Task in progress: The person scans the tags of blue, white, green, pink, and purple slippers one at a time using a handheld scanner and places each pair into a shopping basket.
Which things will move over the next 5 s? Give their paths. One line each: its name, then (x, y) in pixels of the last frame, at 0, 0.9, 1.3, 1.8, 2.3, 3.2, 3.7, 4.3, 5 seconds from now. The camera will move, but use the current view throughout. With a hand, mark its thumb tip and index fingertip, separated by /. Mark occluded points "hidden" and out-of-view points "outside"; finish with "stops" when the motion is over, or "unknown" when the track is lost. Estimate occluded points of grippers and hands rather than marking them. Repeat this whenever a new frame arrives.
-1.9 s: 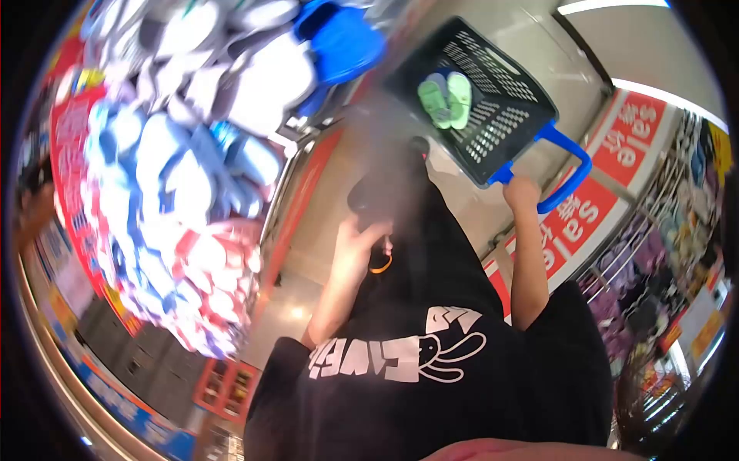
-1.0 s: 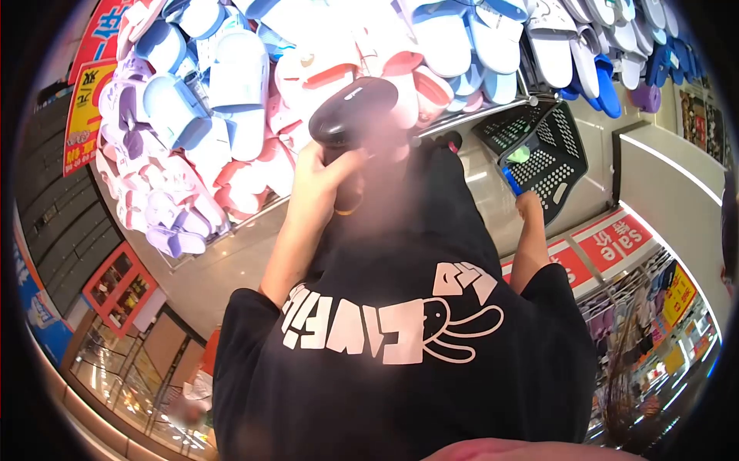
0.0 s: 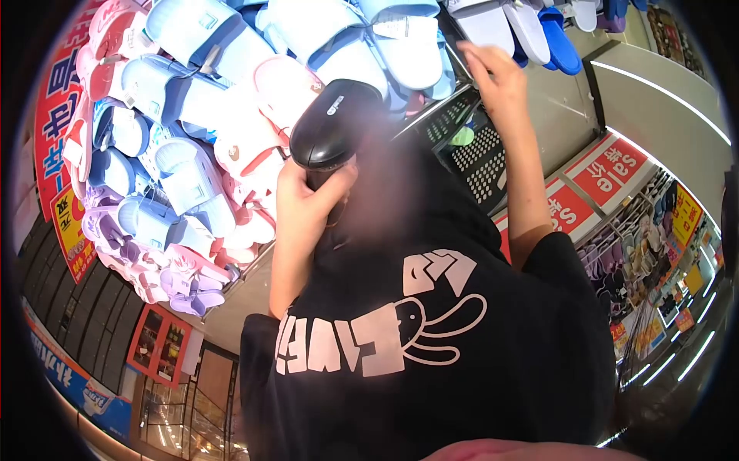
black handheld barcode scanner: (333, 127) (326, 145) (343, 167) (341, 172) (342, 159) (280, 205) (258, 237) (315, 276) (438, 286)
pair of light blue slippers: (369, 40) (369, 40) (369, 40) (369, 40) (369, 40) (358, 28) (468, 147) (446, 183) (425, 217)
left hand: (352, 169)/(347, 157) (343, 188)/(337, 168) (354, 214)/(343, 185) (351, 216)/(343, 188) (350, 200)/(343, 172) (299, 249)/(293, 226) (280, 271)/(276, 258) (326, 305)/(323, 289) (437, 306)/(434, 287)
right hand: (464, 62)/(464, 53) (389, 70)/(390, 77) (375, 54)/(364, 57) (374, 59)/(364, 61) (378, 61)/(370, 63) (373, 20)/(391, 18) (450, 144)/(433, 136) (451, 203)/(441, 190) (423, 214)/(417, 208)

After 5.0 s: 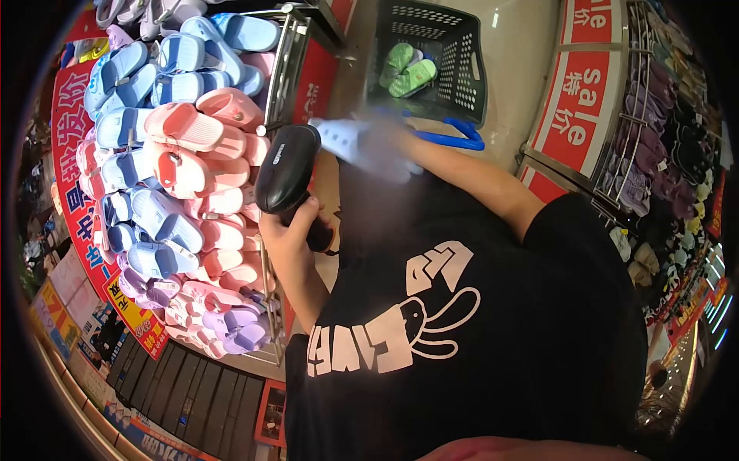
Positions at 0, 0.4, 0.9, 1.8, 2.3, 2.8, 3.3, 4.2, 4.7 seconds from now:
black handheld barcode scanner: (289, 171) (331, 166) (330, 120) (324, 111) (324, 136) (331, 139) (263, 234) (183, 262) (158, 250)
pair of light blue slippers: (367, 144) (403, 165) (436, 146) (456, 84) (398, 88) (402, 75) (390, 81) stops
pair of pink slippers: (185, 148) (185, 148) (185, 148) (185, 148) (185, 148) (185, 148) (185, 148) (184, 179) (185, 122)
left hand: (309, 199)/(302, 178) (355, 194)/(347, 183) (346, 150)/(339, 147) (332, 141)/(329, 136) (332, 148)/(331, 147) (341, 152)/(337, 153) (281, 246)/(277, 236) (195, 276)/(195, 269) (170, 267)/(169, 257)
right hand: (362, 143)/(358, 142) (400, 162)/(394, 139) (442, 142)/(434, 148) (448, 91)/(439, 99) (401, 86)/(407, 85) (407, 101)/(407, 101) (356, 102)/(358, 102) (161, 166)/(172, 154) (164, 111)/(164, 115)

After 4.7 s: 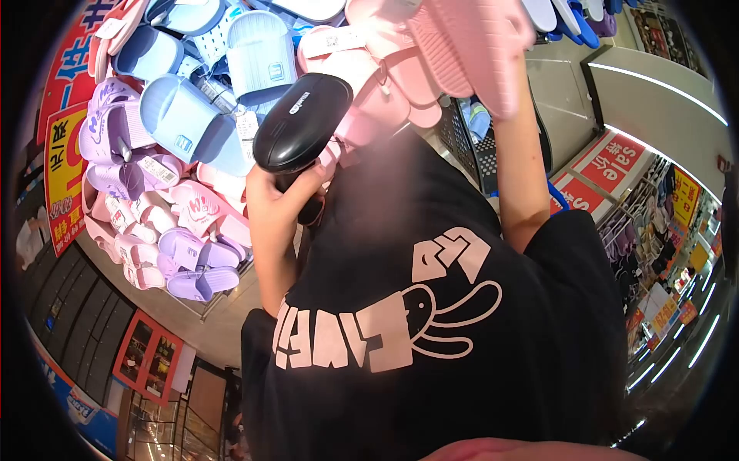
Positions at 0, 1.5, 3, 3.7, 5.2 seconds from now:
black handheld barcode scanner: (303, 126) (396, 242) (293, 229) (452, 184) (525, 195)
black shopping basket with blue handle: (479, 144) (479, 144) (479, 144) (479, 144) (510, 137)
pair of pink slippers: (473, 48) (435, 86) (461, 99) (476, 110) (402, 155)
left hand: (322, 171)/(315, 152) (346, 272)/(366, 239) (317, 275)/(308, 237) (459, 227)/(453, 192) (532, 221)/(525, 206)
right hand: (479, 18)/(464, 14) (453, 75)/(438, 60) (460, 93)/(454, 74) (523, 140)/(524, 129) (513, 188)/(513, 191)

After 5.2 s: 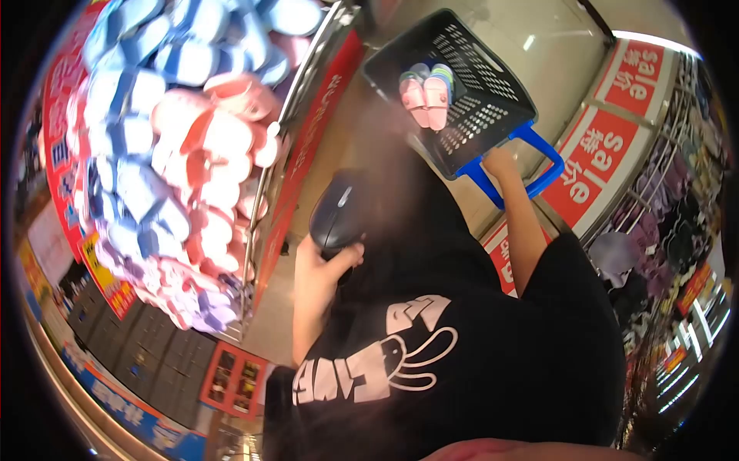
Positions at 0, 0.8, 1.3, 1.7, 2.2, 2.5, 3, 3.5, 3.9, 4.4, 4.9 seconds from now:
black handheld barcode scanner: (341, 214) (259, 347) (228, 321) (197, 291) (205, 299) (201, 322) (181, 321) (186, 327) (189, 331) stops
black shopping basket with blue handle: (453, 95) (399, 150) (388, 166) (375, 162) (332, 194) (327, 212) (303, 233) (209, 332) stops
pair of purple slippers: (125, 251) (125, 251) (125, 251) (125, 251) (125, 251) (125, 251) (125, 251) (146, 260) (138, 275) (165, 324) (167, 337)
left hand: (359, 248)/(354, 227) (275, 359)/(270, 346) (241, 336)/(238, 323) (208, 310)/(206, 296) (212, 319)/(211, 305) (209, 336)/(208, 325) (193, 334)/(192, 325) (194, 336)/(194, 331) (197, 340)/(196, 335) stops
right hand: (479, 158)/(486, 160) (433, 197)/(433, 195) (392, 221)/(397, 217) (361, 215)/(366, 216) (319, 244)/(323, 246) (327, 261)/(333, 257) (313, 257)/(323, 250) (125, 254)/(116, 245) (113, 261)/(110, 253) (159, 295)/(162, 291) (176, 302)/(170, 295)

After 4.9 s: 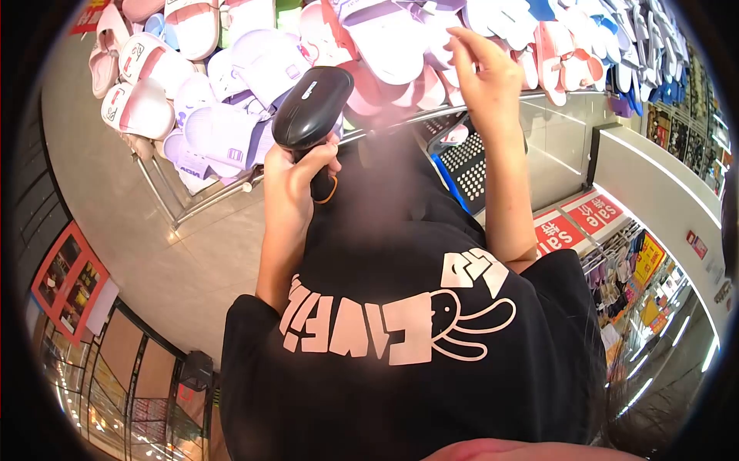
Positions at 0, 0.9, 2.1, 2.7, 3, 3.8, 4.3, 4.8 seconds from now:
black handheld barcode scanner: (312, 109) (378, 158) (309, 171) (432, 188) (480, 199) (474, 223) (481, 214) (485, 216)
black shopping basket with blue handle: (464, 161) (464, 161) (464, 161) (464, 161) (464, 161) (464, 161) (464, 161) (521, 176)
pair of purple slippers: (398, 35) (398, 35) (388, 34) (529, 202) (537, 240) (443, 139) (428, 129) (428, 129)
left hand: (331, 144)/(334, 134) (365, 202)/(353, 165) (323, 219)/(302, 170) (426, 231)/(430, 199) (467, 236)/(474, 212) (479, 239)/(473, 225) (482, 232)/(481, 221) (483, 227)/(482, 219)
right hand: (444, 44)/(447, 27) (434, 20)/(431, 21) (431, 7)/(425, 12) (553, 226)/(553, 215) (565, 248)/(566, 241) (465, 145)/(464, 145) (433, 152)/(429, 152) (465, 180)/(453, 186)

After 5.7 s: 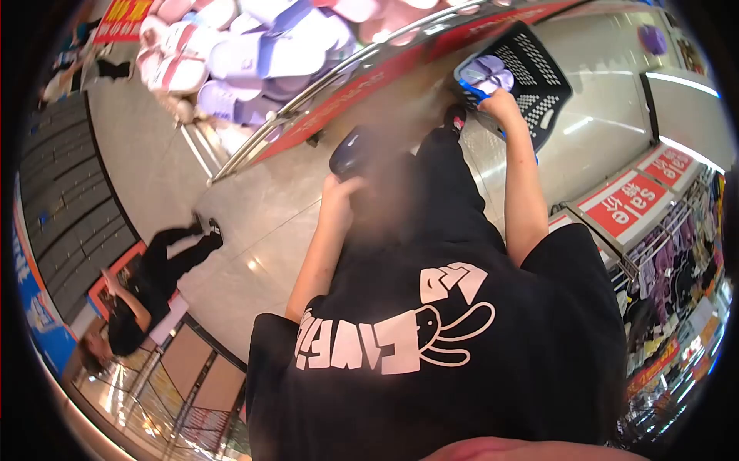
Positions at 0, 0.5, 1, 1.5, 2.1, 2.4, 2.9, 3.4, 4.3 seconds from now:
black handheld barcode scanner: (358, 156) (297, 145) (270, 124) (183, 127) (170, 153) (159, 156) (148, 151) (141, 135) (150, 125)
black shopping basket with blue handle: (517, 83) (484, 100) (474, 96) (414, 100) stops
pair of white and pale pink slippers: (176, 55) (176, 55) (176, 55) (176, 55) (176, 55) (183, 73) (175, 48) (184, 34) (195, 21)
left hand: (366, 181)/(369, 165) (309, 163)/(312, 150) (281, 141)/(285, 130) (190, 139)/(195, 130) (173, 157)/(178, 149) (163, 157)/(168, 151) (153, 157)/(158, 147) (142, 157)/(145, 143) (146, 152)/(150, 131)
right hand: (479, 108)/(489, 103) (441, 135)/(446, 132) (446, 168)/(447, 148) (340, 102)/(350, 93) (182, 61)/(189, 48) (175, 63)/(178, 49) (167, 36)/(175, 37) (179, 23)/(183, 18) (200, 18)/(207, 11)

